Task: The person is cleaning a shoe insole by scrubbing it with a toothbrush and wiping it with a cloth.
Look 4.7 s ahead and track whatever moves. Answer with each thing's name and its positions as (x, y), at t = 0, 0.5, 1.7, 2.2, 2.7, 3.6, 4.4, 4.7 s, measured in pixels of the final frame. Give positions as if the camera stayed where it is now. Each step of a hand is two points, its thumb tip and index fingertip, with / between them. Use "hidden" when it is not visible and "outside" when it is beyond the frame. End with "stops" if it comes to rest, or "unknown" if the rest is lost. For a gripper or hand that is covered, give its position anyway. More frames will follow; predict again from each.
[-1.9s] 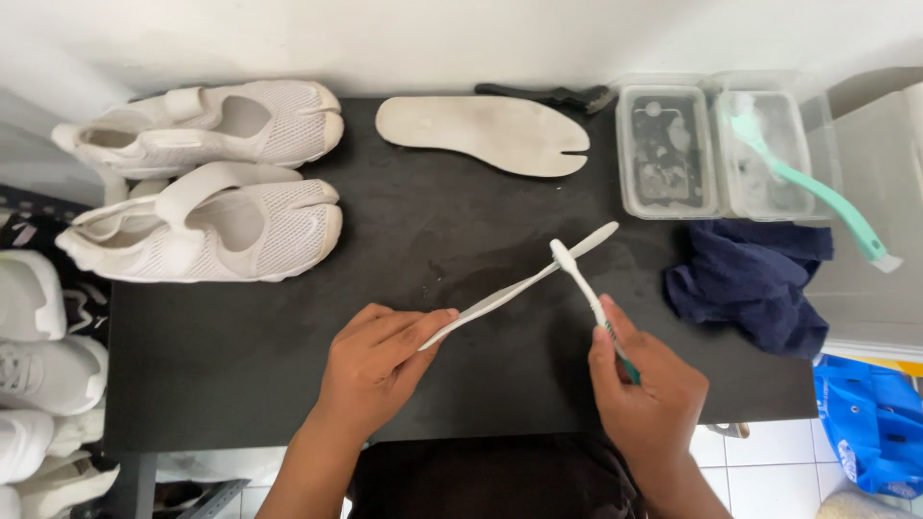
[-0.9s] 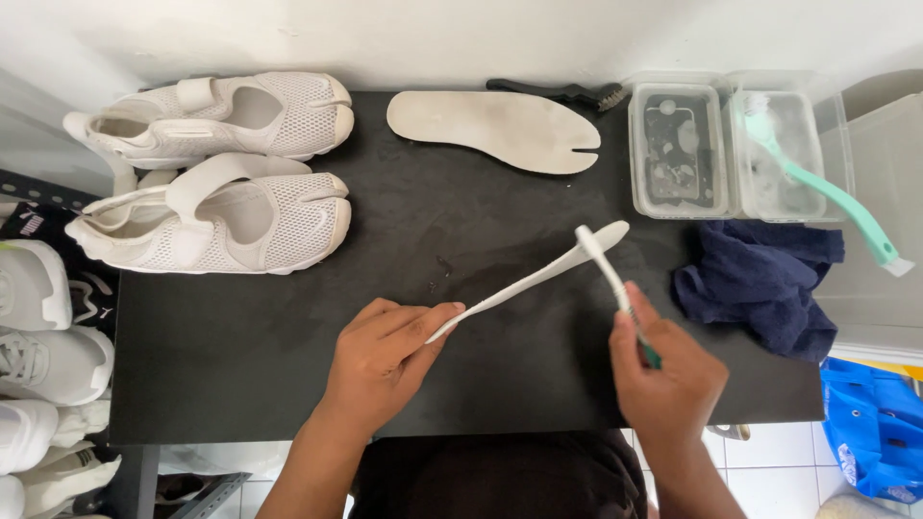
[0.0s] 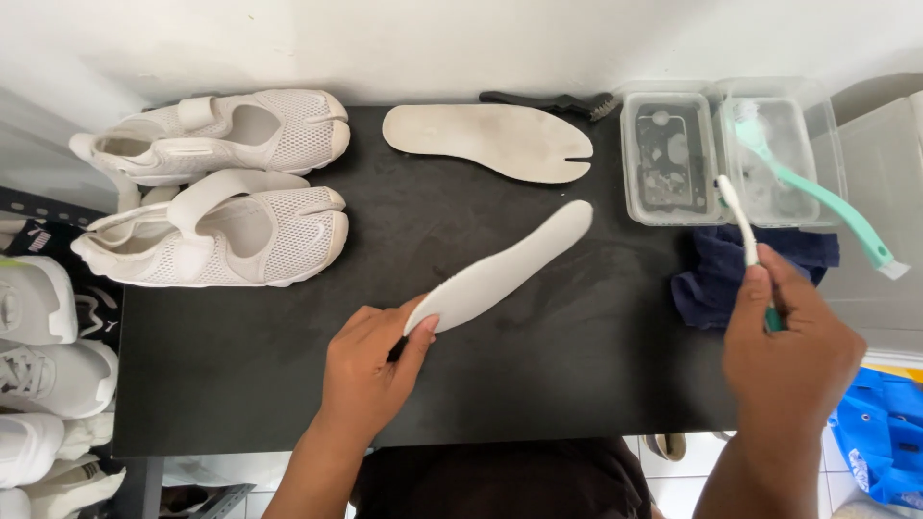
white split-toe insole: (498, 274) (500, 281) (517, 290) (517, 269) (520, 271) (514, 271) stops
white and green toothbrush: (750, 248) (698, 258) (666, 284) (516, 360) (523, 352) (631, 278) (589, 303) (571, 312)
left hand: (429, 323)/(435, 303) (458, 349)/(432, 278) (440, 330)/(450, 323) (431, 324)/(438, 313) (434, 322)/(435, 315) (430, 321)/(435, 313) (433, 321)/(440, 303) (439, 321)/(442, 306)
right hand: (758, 271)/(767, 250) (720, 283)/(709, 279) (670, 309)/(674, 288) (529, 378)/(525, 348) (537, 372)/(533, 342) (641, 295)/(638, 271) (601, 321)/(598, 295) (575, 336)/(575, 307)

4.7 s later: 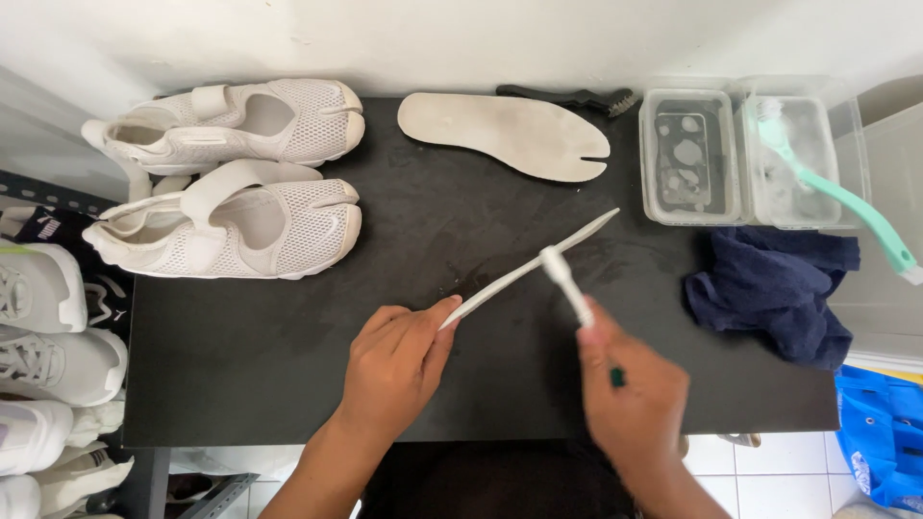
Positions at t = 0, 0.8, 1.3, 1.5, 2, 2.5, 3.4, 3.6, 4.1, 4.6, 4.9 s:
white and green toothbrush: (584, 313) (536, 358) (587, 313) (558, 331) (650, 266) (646, 268) (648, 266) (648, 268) (640, 281) (541, 349) (530, 348)
left hand: (450, 319)/(454, 304) (449, 327)/(448, 321) (449, 323)/(452, 314) (438, 316)/(452, 308) (429, 314)/(450, 308) (430, 313)/(448, 307) (427, 313)/(447, 305) (427, 312)/(444, 306) (429, 311)/(445, 303) (442, 314)/(447, 306) (441, 313)/(448, 305)
right hand: (588, 337)/(589, 307) (543, 375)/(542, 352) (592, 329)/(595, 300) (568, 350)/(564, 325) (652, 280)/(653, 257) (647, 282)/(648, 260) (650, 280)/(645, 260) (652, 288)/(649, 262) (641, 301)/(641, 276) (548, 369)/(544, 376) (538, 367)/(531, 369)

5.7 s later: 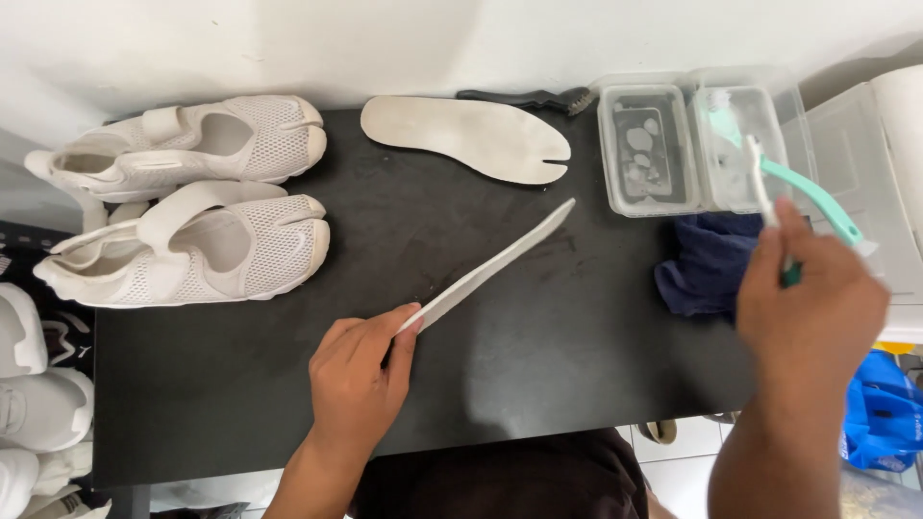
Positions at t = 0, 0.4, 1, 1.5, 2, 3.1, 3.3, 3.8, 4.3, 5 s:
white split-toe insole: (483, 272) (484, 284) (490, 293) (493, 291) (497, 300) (490, 274) (489, 274) (466, 232) (516, 287) (518, 291)
navy blue cloth: (714, 264) (714, 264) (629, 331) (473, 354) (593, 290) (650, 297) (650, 293) (644, 292) (650, 353) (610, 309)
left hand: (408, 321)/(414, 313) (397, 324)/(407, 312) (397, 321)/(411, 317) (396, 348)/(418, 325) (378, 321)/(412, 320) (431, 320)/(405, 288) (447, 357)/(427, 316) (385, 307)/(399, 289) (424, 333)/(435, 324) (407, 323)/(431, 323)
right hand: (775, 229)/(785, 201) (812, 234)/(841, 228) (634, 331)/(639, 308) (438, 373)/(419, 341) (593, 294)/(588, 260) (641, 304)/(642, 277) (639, 300)/(642, 274) (636, 290)/(650, 271) (640, 365)/(654, 335) (601, 326)/(601, 291)

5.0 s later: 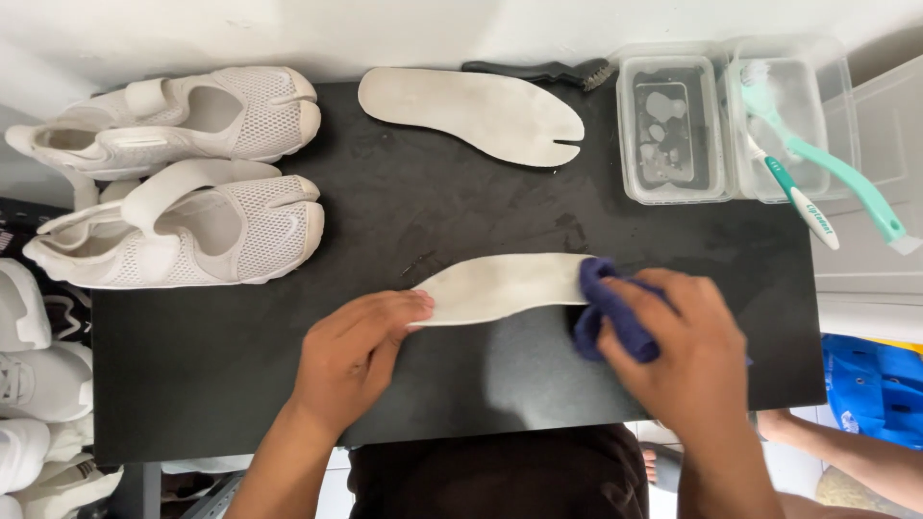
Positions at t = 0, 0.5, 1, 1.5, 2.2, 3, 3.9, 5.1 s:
white split-toe insole: (519, 283) (453, 242) (440, 243) (432, 245) (438, 244) (438, 247) (453, 251) (497, 274)
navy blue cloth: (614, 311) (633, 325) (464, 317) (606, 303) (764, 356) (503, 307) (735, 340) (759, 326)
left hand: (402, 313)/(427, 314) (319, 305)/(342, 292) (300, 316)/(316, 300) (302, 308)/(314, 296) (314, 301)/(327, 290) (310, 307)/(321, 296) (338, 294)/(362, 287) (442, 346)/(420, 320)
right hand: (607, 320)/(609, 283) (578, 318)/(573, 274) (400, 387)/(370, 346) (522, 366)/(519, 290) (654, 372)/(676, 320) (443, 348)/(427, 284) (653, 353)/(690, 292) (789, 214)/(802, 212)

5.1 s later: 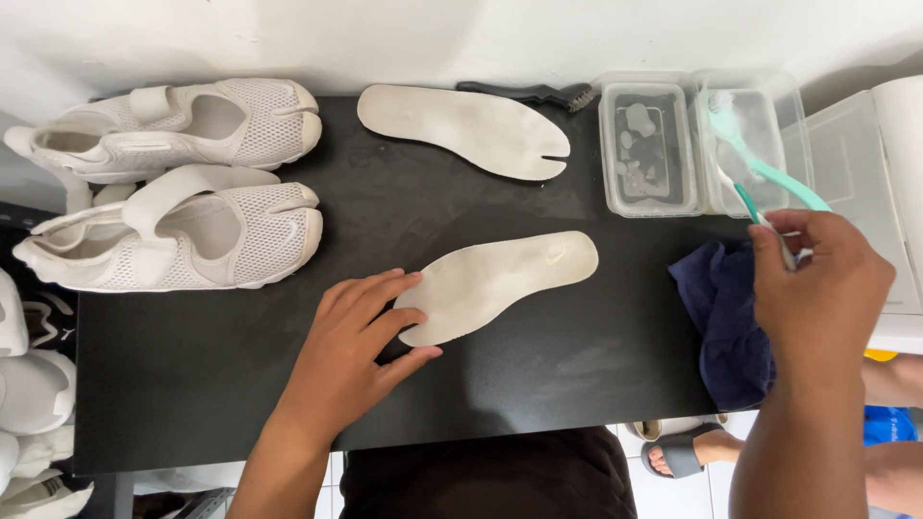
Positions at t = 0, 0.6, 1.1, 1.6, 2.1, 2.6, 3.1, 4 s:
white split-toe insole: (493, 278) (494, 281) (492, 282) (498, 287) (504, 297) stops
white and green toothbrush: (754, 215) (772, 231) (758, 237) (756, 233) (672, 228) (675, 229) (668, 241) (651, 244)
right hand: (759, 227)/(770, 226) (808, 253)/(786, 257) (784, 259)/(773, 258) (790, 267)/(768, 264) (700, 235)/(693, 259) (701, 237)/(689, 260) (658, 264)/(687, 265) (638, 275)/(660, 266)

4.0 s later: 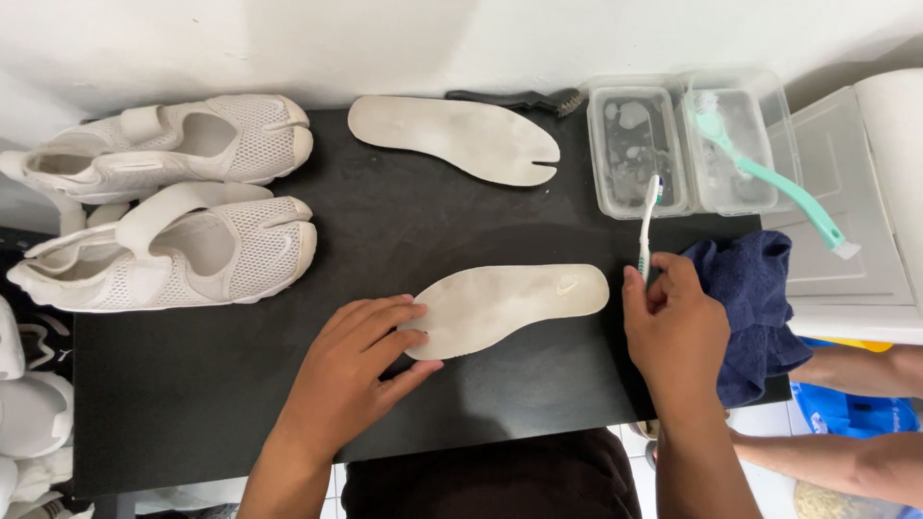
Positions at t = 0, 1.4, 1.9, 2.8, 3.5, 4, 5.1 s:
white and green toothbrush: (645, 245) (639, 248) (493, 340) (493, 332) (501, 350) (487, 353) (586, 299)
left hand: (441, 359)/(420, 347) (447, 365)/(428, 346) (449, 353)/(437, 345) stops
right hand: (633, 275)/(654, 266) (654, 279)/(622, 271) (517, 367)/(499, 334) (514, 354)/(512, 380) (519, 380)/(506, 352) (506, 380)/(492, 346) (599, 334)/(595, 291)

